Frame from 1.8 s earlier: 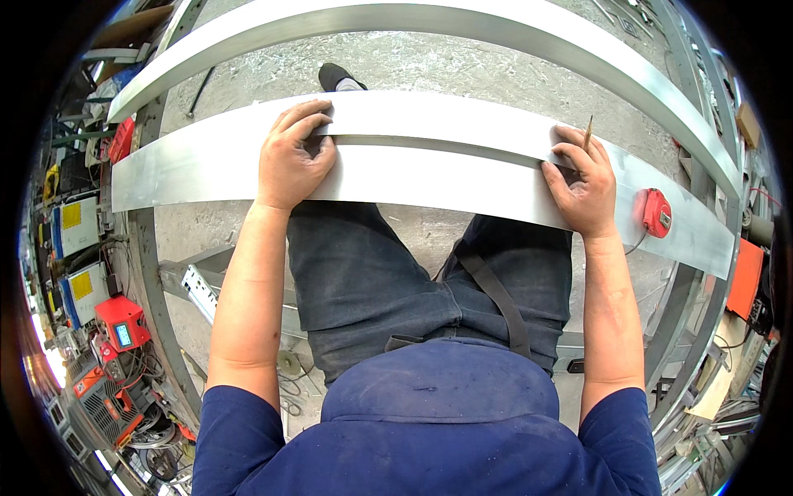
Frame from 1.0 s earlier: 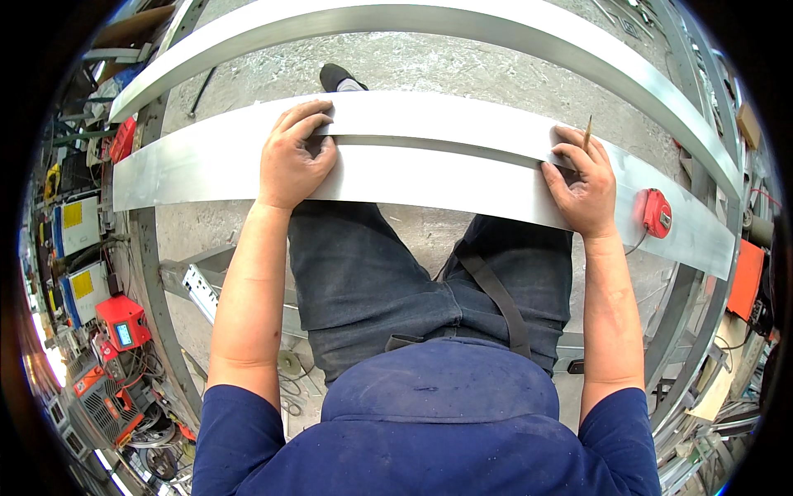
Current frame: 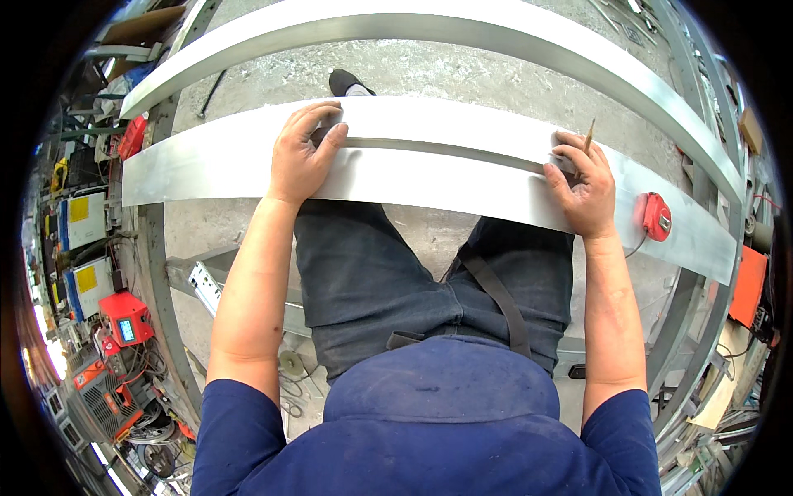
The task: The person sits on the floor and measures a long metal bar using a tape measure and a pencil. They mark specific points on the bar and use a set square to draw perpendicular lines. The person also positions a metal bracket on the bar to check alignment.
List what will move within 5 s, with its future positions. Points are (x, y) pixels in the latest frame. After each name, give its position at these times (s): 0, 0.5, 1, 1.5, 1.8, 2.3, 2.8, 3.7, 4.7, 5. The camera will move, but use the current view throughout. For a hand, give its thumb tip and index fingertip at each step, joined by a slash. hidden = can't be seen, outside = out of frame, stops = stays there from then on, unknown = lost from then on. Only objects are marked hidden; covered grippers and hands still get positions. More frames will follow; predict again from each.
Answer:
short narrow metal strip: (442, 145) (444, 144) (445, 145) (446, 145) (450, 146) (454, 145) (465, 152) (462, 151) stops
wooden pencil: (589, 136) (584, 135) (583, 135) (582, 136) (610, 156) (440, 191) (514, 200) (603, 218) (408, 195) (435, 182)
left hand: (346, 128)/(340, 111) (420, 133)/(405, 92) (418, 133)/(401, 94) (423, 136)/(397, 95) (419, 135)/(403, 94) (423, 138)/(406, 102) stops
right hand: (548, 166)/(558, 153) (547, 165)/(557, 155) (545, 168)/(555, 155) (545, 168)/(556, 156) (571, 155)/(590, 137) (409, 188)/(400, 163) (385, 176)/(373, 162) (597, 216)/(599, 204) (404, 201)/(398, 182) (359, 175)/(346, 161)

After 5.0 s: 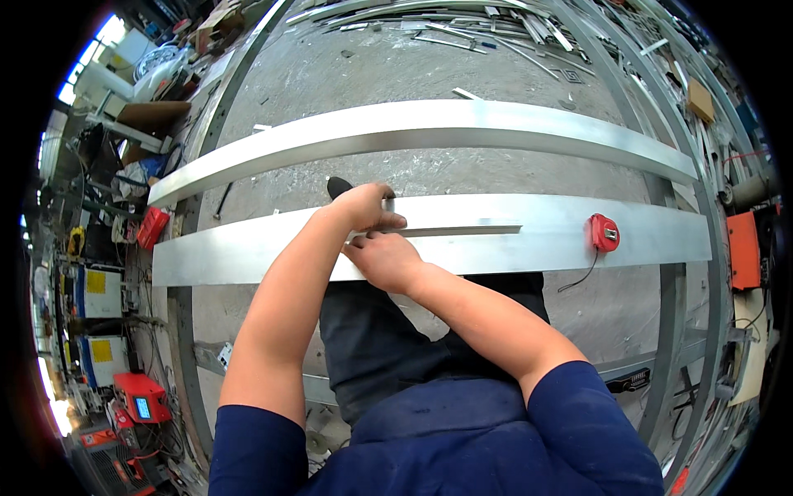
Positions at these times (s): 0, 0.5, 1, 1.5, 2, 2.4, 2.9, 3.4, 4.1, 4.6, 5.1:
short narrow metal strip: (434, 229) (430, 231) (425, 233) (236, 337) (267, 360) (279, 376) (314, 369) (311, 372) (311, 379) stops
wooden pencil: (417, 258) (446, 237) (553, 207) (551, 208) (554, 211) (557, 211) (557, 211) (555, 209) (550, 210) stops
left hand: (401, 227)/(386, 201) (400, 228)/(385, 200) (383, 243)/(373, 227) (245, 338)/(252, 346) (281, 363)/(287, 375) (296, 378)/(297, 387) (333, 388)/(327, 399) (334, 396)/(329, 409) (274, 322)/(274, 336) (331, 211)/(317, 208) (332, 206)/(312, 194)
right hand: (362, 261)/(351, 252) (462, 254)/(448, 243) (539, 215)/(543, 200) (537, 219)/(542, 201) (540, 220)/(544, 201) (544, 217)/(549, 198) (542, 220)/(550, 200) (537, 223)/(545, 202) (534, 223)/(542, 203) (529, 224)/(537, 204) (527, 231)/(537, 207)

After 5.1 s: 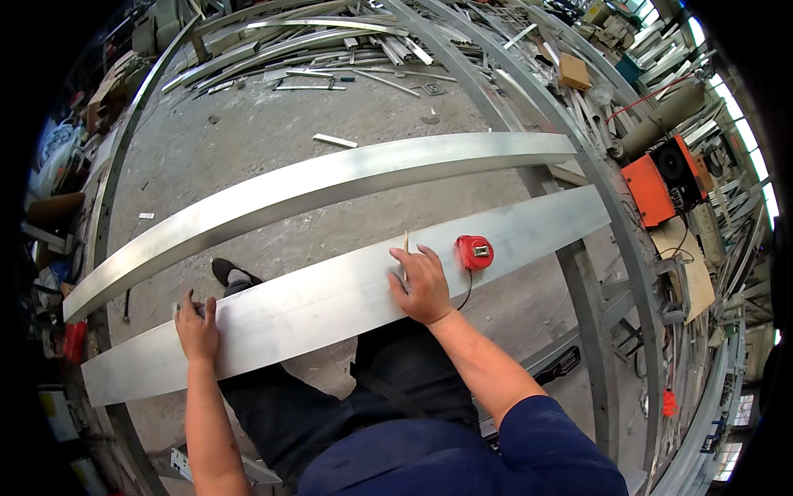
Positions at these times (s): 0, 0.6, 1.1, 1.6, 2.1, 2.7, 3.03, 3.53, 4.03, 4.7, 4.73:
long aluminum rectangular bar: (359, 291) (359, 291) (304, 311) (365, 291) (361, 291) (352, 301) (256, 357) (233, 286) (228, 277) (311, 269) (311, 269)
wooden pencil: (405, 252) (410, 253) (451, 191) (537, 271) (500, 373) (411, 215) (453, 255) (443, 181) (463, 193) (441, 181) (441, 181)
red tape measure: (475, 252) (475, 252) (475, 252) (516, 297) (489, 399) stops
metal triangular set square: hidden hidden hidden hidden hidden hidden hidden hidden (221, 449) outside outside
left hand: (212, 300)/(192, 291) (214, 298)/(202, 302) (226, 286)/(211, 305) (217, 281)/(207, 303) (217, 283)/(206, 298) (210, 312)/(193, 322) (241, 376)/(204, 355) (234, 303)/(200, 287) (236, 454)/(226, 461) (142, 495)/(134, 485) (127, 494)/(118, 480)
right hand: (393, 277)/(395, 252) (397, 274)/(397, 256) (429, 234)/(441, 203) (503, 301)/(521, 276) (482, 398)/(495, 369) (412, 278)/(415, 237) (461, 309)/(462, 275) (451, 223)/(441, 191) (447, 211)/(451, 178) (421, 217)/(430, 188) (421, 213)/(429, 186)

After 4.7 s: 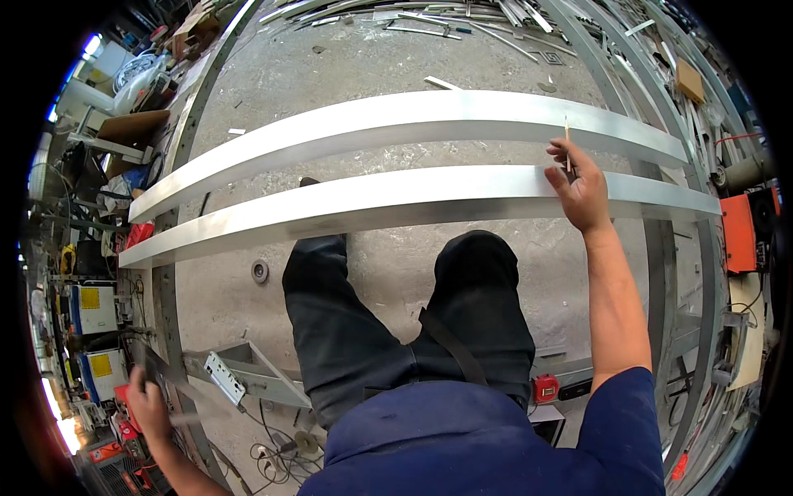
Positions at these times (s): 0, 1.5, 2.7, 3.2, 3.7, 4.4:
long aluminum rectangular bar: (415, 197) (456, 190) (445, 192) stops
wooden pencil: (567, 143) (569, 147) (569, 151) (571, 149) (535, 166) (497, 172)
metal triangular set square: (180, 391) (429, 203) (444, 213) stops
left hand: (147, 381)/(142, 367) (424, 161)/(413, 145) (430, 168)/(424, 150) (437, 194)/(425, 146) (438, 204)/(440, 148) (438, 204)/(442, 148)
right hand: (543, 169)/(553, 145) (538, 164)/(553, 147) (538, 167)/(552, 151) (546, 163)/(556, 147) (525, 163)/(518, 160) (489, 173)/(486, 168)

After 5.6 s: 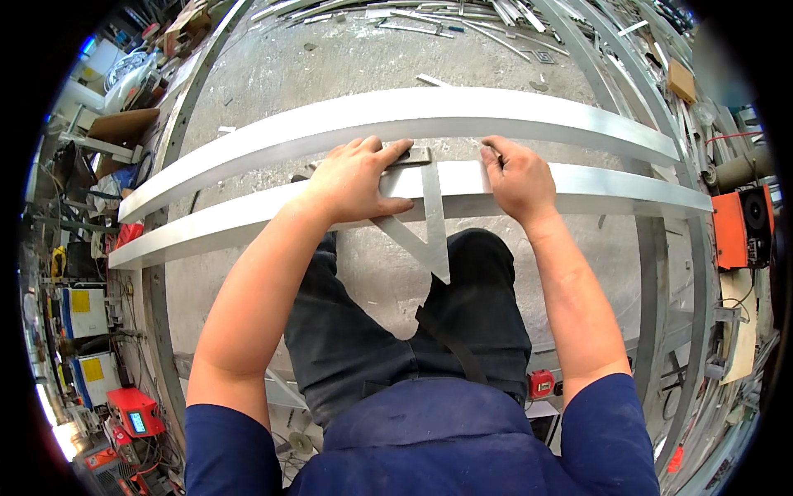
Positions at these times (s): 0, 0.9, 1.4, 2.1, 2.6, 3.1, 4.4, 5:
long aluminum rectangular bar: (418, 190) (414, 191) (414, 189) (414, 189) (408, 191) (359, 204) (367, 233) (364, 233)
wooden pencil: (489, 149) (494, 151) (471, 168) (504, 208) (525, 157) (517, 149) (492, 167) (490, 166)
metal triangular set square: (416, 213) (416, 214) (416, 214) (387, 214) (367, 215) (308, 230) (345, 263) (353, 259)
right hand: (485, 152)/(486, 145) (483, 149)/(485, 143) (462, 171)/(456, 165) (490, 209)/(488, 204) (519, 153)/(521, 147) (501, 205)/(508, 157) (461, 193)/(485, 171) (457, 192)/(483, 170)

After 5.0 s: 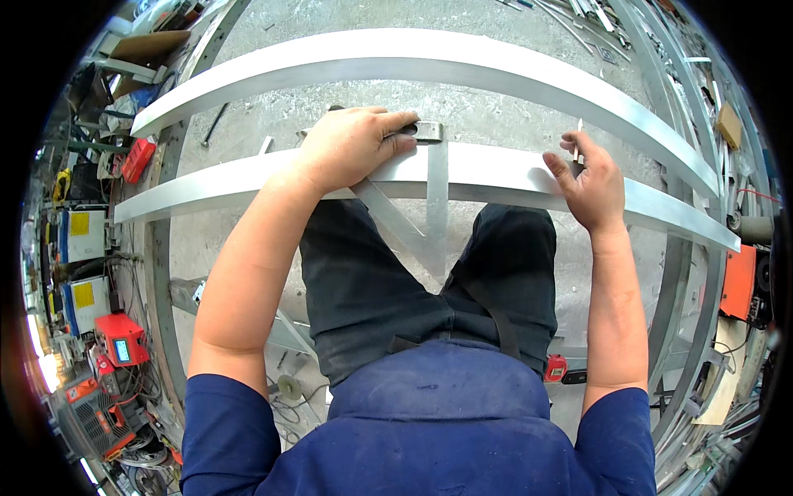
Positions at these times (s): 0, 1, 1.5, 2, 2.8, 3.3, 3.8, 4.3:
long aluminum rectangular bar: (428, 171) (424, 171) (422, 170) (422, 170) (422, 170) (421, 169) (410, 169) (409, 170)
wooden pencil: (577, 140) (583, 141) (586, 143) (489, 163) (523, 132) (512, 140) stops
metal triangular set square: (414, 196) (419, 198) (417, 198) (420, 200) (419, 198) (388, 198) stops
left hand: (409, 142)/(406, 119) (416, 143)/(410, 113) (402, 182)/(436, 150) (408, 182)/(437, 151) (410, 175)/(434, 124) (392, 139)/(380, 120) stops
right hand: (541, 155)/(565, 141) (552, 151)/(571, 136) (578, 145)/(568, 131) (477, 162)/(473, 150) (506, 131)/(504, 120) (496, 135)/(496, 124) stops

